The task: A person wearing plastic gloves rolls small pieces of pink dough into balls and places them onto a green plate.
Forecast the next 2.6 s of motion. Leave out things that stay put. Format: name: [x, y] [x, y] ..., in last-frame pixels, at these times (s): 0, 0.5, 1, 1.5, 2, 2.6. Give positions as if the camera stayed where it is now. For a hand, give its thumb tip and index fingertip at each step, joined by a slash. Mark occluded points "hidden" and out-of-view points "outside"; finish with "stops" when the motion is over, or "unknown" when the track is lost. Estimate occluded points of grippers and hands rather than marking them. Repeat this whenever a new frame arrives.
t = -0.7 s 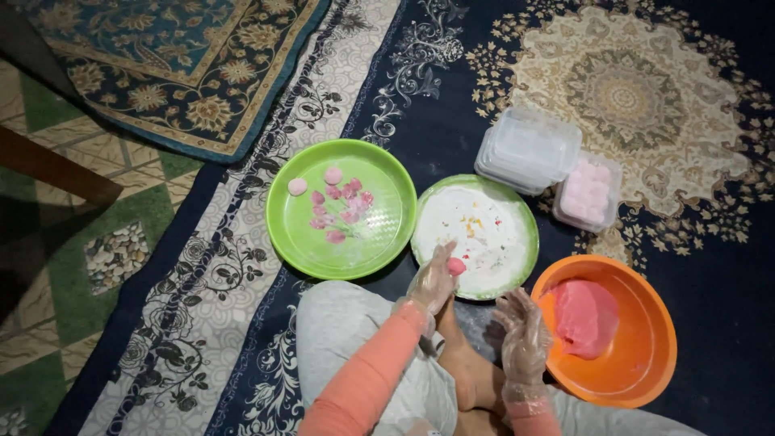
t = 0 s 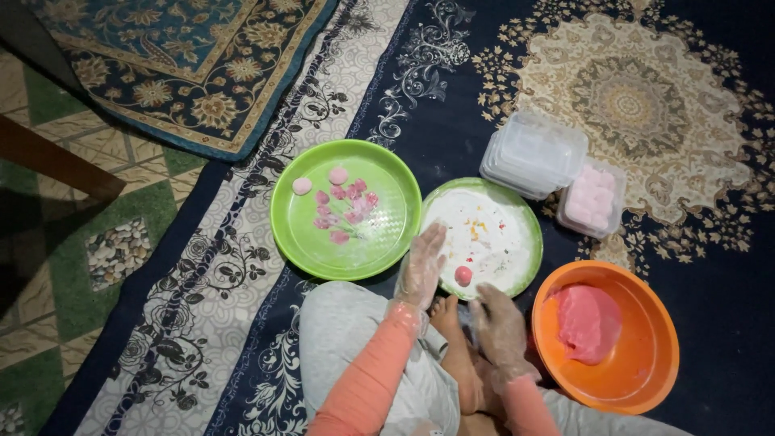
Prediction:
small pink dough ball: [463, 276] [471, 253] [477, 236] [468, 241] hidden hidden
left hand: [416, 238]/[438, 223] [385, 228]/[408, 213] [387, 226]/[411, 210] stops
right hand: [475, 308]/[481, 287] [445, 269]/[452, 243] [484, 236]/[487, 212] [466, 280]/[464, 255] [443, 229]/[466, 210] [443, 269]/[440, 247]

